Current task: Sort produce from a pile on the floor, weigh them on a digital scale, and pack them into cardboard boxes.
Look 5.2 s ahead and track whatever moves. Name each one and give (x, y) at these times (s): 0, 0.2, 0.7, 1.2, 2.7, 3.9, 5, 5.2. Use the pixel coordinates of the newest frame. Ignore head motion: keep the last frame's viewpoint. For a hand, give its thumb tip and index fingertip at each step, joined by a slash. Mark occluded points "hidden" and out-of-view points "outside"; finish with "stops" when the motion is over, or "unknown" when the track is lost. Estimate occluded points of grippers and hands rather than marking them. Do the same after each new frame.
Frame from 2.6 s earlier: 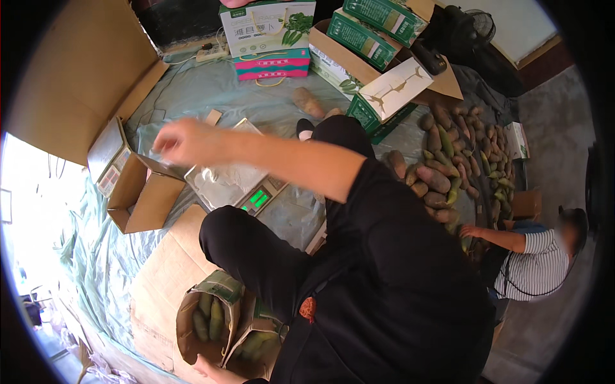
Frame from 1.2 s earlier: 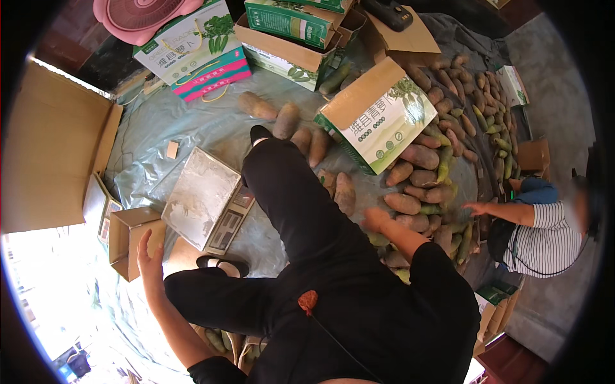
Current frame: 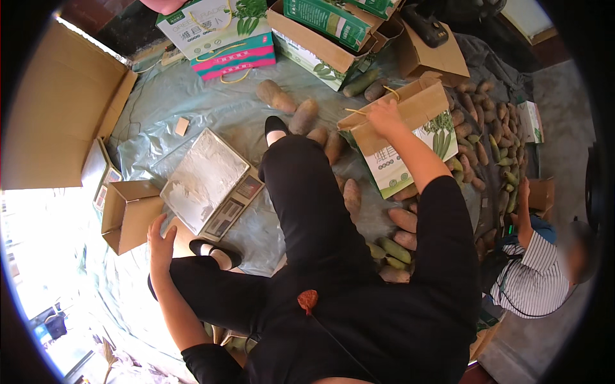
green and white cardboard gift box with yellow handles: (402, 136) (405, 144) (374, 135) (235, 91) (177, 170) (180, 168) (182, 167) (186, 164)
left hand: (173, 229)/(165, 216) (174, 228)/(165, 215) (177, 227)/(167, 213) (173, 229)/(163, 215) (272, 287)/(270, 284) (274, 251)/(277, 237) (291, 253)/(271, 219) (319, 297)/(312, 260)
right hand: (377, 122)/(373, 121) (394, 135)/(390, 133) (400, 133)/(391, 127) (257, 94)/(246, 86) (177, 212)/(174, 210) (179, 212)/(175, 212) (183, 216)/(182, 215) (182, 217)/(181, 216)

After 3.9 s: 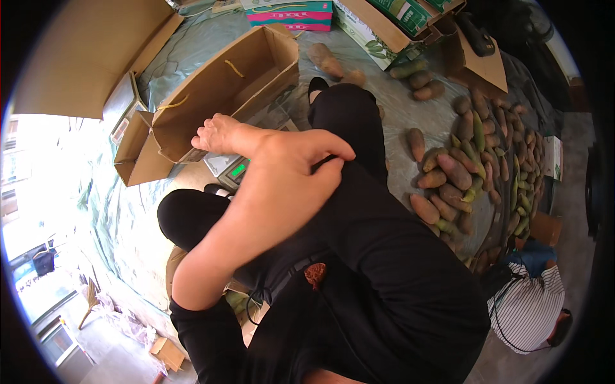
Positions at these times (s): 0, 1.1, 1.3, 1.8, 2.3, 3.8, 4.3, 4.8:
green and white cardboard gift box with yellow handles: (227, 94) (228, 95) (232, 93) (228, 95) (235, 90) (221, 109) stops
left hand: (337, 168)/(342, 155) (344, 183)/(333, 143) (371, 230)/(374, 186) (317, 177)/(319, 172) (301, 183)/(303, 168) (207, 149)/(205, 140) (203, 151)/(199, 141) (203, 148)/(199, 140)
right hand: (210, 141)/(206, 141) (214, 145)/(213, 145) (213, 146)/(212, 146) (215, 150)/(214, 150) (208, 114)/(203, 104) (367, 186)/(366, 183) (388, 185)/(393, 182) (380, 223)/(384, 216)

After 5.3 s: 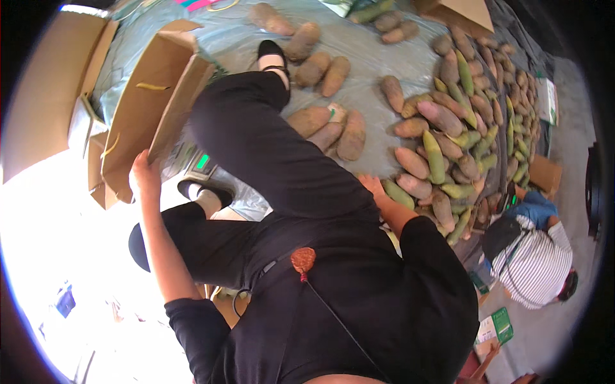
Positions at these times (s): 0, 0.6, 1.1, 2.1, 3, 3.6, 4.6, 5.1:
green and white cardboard gift box with yellow handles: (157, 113) (153, 122) (152, 127) (153, 121) (163, 115) (158, 111) (158, 113) (153, 116)
slender green radish: (376, 163) (381, 127) outside (193, 72) stops
light green radish: (434, 158) (434, 158) (434, 158) (434, 158) (434, 158) (434, 158) (436, 158) (423, 150)
left hand: (154, 160)/(148, 150) (161, 163)/(156, 153) (163, 161)/(160, 157) (162, 161)/(157, 148) (159, 162)/(155, 151) (155, 164)/(151, 154) (154, 170)/(149, 158) (160, 166)/(157, 156)
right hand: (357, 192)/(356, 185) (386, 121)/(389, 107) outside (332, 81)/(332, 76) (367, 137)/(373, 135) (377, 127)/(383, 119) (419, 150)/(419, 144) (413, 150)/(415, 139)

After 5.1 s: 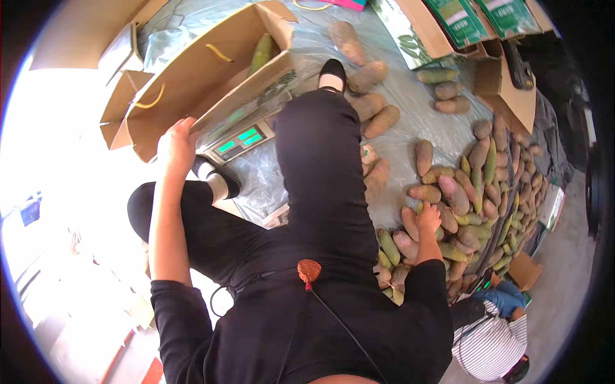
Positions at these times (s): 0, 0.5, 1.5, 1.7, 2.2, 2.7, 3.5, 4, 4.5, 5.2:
green and white cardboard gift box with yellow handles: (211, 82) (209, 87) (206, 93) (211, 89) (218, 84) (213, 87) (211, 86) (206, 87) (211, 92) (216, 89)
light green radish: (430, 219) (418, 129) (209, 104) (209, 104) (209, 104) (209, 104) (209, 104) (209, 104) hidden hidden
thick green radish: hidden hidden hidden hidden (412, 209) (423, 219) (422, 180) (365, 41) (212, 60) (218, 92)
right hand: (420, 215)/(426, 206) (429, 134)/(443, 115) (222, 46)/(229, 37) (320, 17)/(322, 13) (399, 164)/(402, 157) (400, 205)/(404, 191) (414, 185)/(426, 172) (369, 53)/(394, 1) (194, 73)/(186, 49) (424, 152)/(428, 148)

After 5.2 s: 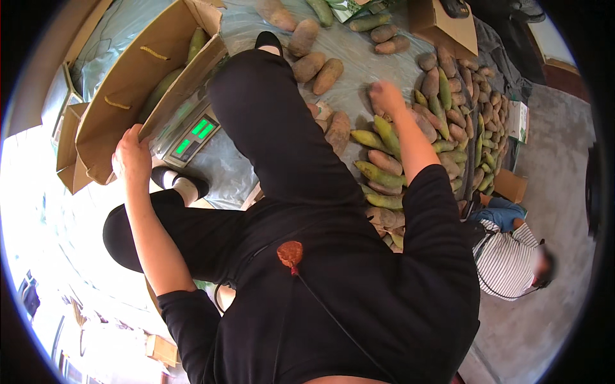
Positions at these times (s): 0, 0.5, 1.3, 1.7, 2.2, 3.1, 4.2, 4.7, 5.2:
tapered green radish: (387, 134) (387, 134) (371, 119) (293, 12) (159, 95) stops
stout green radish: (371, 140) (371, 140) (371, 140) (371, 140) (371, 140) (397, 152) (372, 83) (132, 20) hidden
right hand: (372, 91)/(375, 87) (392, 152)/(404, 137) (371, 128)/(369, 130) (316, 39)/(312, 24) (191, 30)/(188, 17) (371, 148)/(371, 135) (363, 94)/(372, 74) (99, 18)/outside (256, 5)/outside

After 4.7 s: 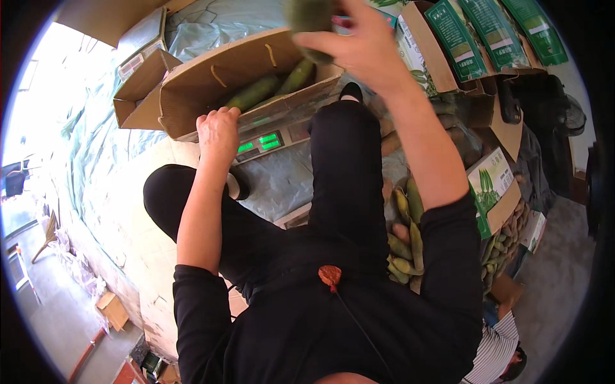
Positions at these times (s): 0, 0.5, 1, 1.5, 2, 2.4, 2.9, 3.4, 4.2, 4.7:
stout green radish: (312, 24) hidden hidden hidden (262, 101) stops
long green radish with thin root: (414, 199) (414, 199) (414, 199) (415, 195) (408, 192) (415, 143) (284, 61) (269, 82) stops
left hand: (230, 125)/(234, 116) (231, 120)/(233, 109) (228, 123)/(228, 111) (225, 123)/(227, 111) (231, 125)/(234, 115) (234, 125)/(236, 116) (234, 120)/(239, 115) (228, 122)/(230, 107) (223, 123)/(222, 111) (225, 125)/(225, 113)
right hand: (302, 3)/outside (386, 69)/(382, 62) (421, 208)/(426, 206) (409, 217)/(423, 208) (404, 201)/(406, 203) (420, 165)/(418, 156) (332, 47)/(329, 36) (421, 168)/(423, 163) (399, 198)/(407, 194) (399, 191)/(399, 191)

